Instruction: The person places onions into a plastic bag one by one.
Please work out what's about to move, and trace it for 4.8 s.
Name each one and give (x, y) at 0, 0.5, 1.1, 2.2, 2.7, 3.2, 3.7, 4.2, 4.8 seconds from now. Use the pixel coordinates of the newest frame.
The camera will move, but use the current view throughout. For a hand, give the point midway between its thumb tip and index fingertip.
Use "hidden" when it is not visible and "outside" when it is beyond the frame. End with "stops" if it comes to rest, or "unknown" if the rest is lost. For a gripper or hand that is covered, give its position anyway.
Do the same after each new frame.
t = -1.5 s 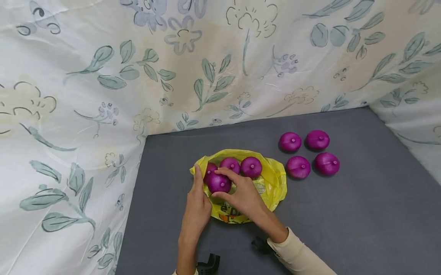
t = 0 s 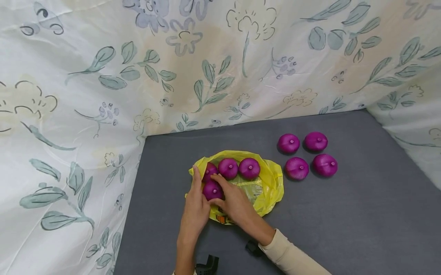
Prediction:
right hand: (211, 190) (216, 186) (241, 168) (331, 145) (355, 149) (347, 157) (339, 159) (331, 162) (331, 162)

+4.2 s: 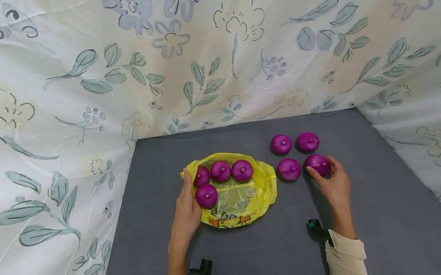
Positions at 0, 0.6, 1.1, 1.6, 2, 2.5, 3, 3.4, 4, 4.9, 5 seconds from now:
purple onion: (317, 165) (316, 166) (317, 165) (322, 162) (316, 158) (298, 157) (281, 160) (263, 166) (243, 173) (228, 186) (227, 188)
right hand: (322, 162) (322, 162) (323, 162) (327, 158) (322, 155) (302, 154) (284, 159) (265, 165) (245, 174) (227, 188) (226, 189)

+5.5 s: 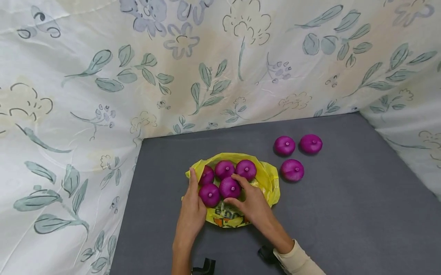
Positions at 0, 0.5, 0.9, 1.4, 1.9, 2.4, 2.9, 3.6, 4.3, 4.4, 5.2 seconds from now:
right hand: (229, 189) (229, 191) (230, 189) (238, 180) (264, 166) (292, 153) (318, 146) (324, 140) (317, 137) stops

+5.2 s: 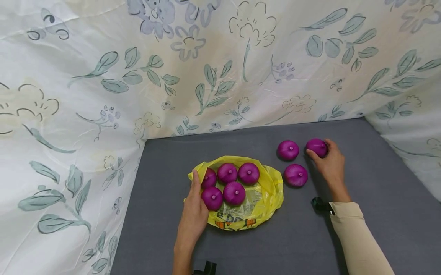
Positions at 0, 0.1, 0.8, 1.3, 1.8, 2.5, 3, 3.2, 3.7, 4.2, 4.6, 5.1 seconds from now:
purple onion: (316, 148) (316, 149) (316, 149) (322, 144) (316, 141) (291, 147) (275, 162) (269, 168) (259, 182) (255, 189) (255, 191) (254, 193)
right hand: (321, 145) (320, 145) (320, 146) (326, 141) (320, 139) (295, 148) (276, 163) (271, 169) (260, 183) (255, 191) (255, 193) (254, 195)

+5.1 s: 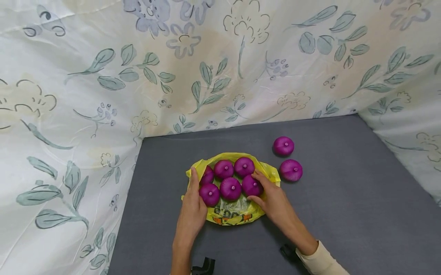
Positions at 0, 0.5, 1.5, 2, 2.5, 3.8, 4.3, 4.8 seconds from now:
right hand: (252, 187) (251, 186) (258, 174) (270, 167) (288, 156) (309, 159) (299, 167) (294, 168)

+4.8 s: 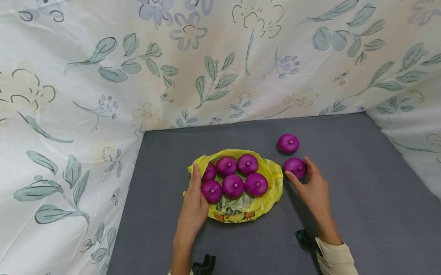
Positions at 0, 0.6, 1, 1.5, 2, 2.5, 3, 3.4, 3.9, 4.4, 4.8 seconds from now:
purple onion: (295, 169) (294, 168) (295, 166) (295, 160) (277, 161) (255, 170) (237, 184) (227, 200) (223, 206) (223, 209) (224, 210)
right hand: (299, 166) (297, 166) (298, 164) (299, 158) (280, 160) (257, 170) (237, 185) (226, 203) (221, 208) (223, 212) (223, 211)

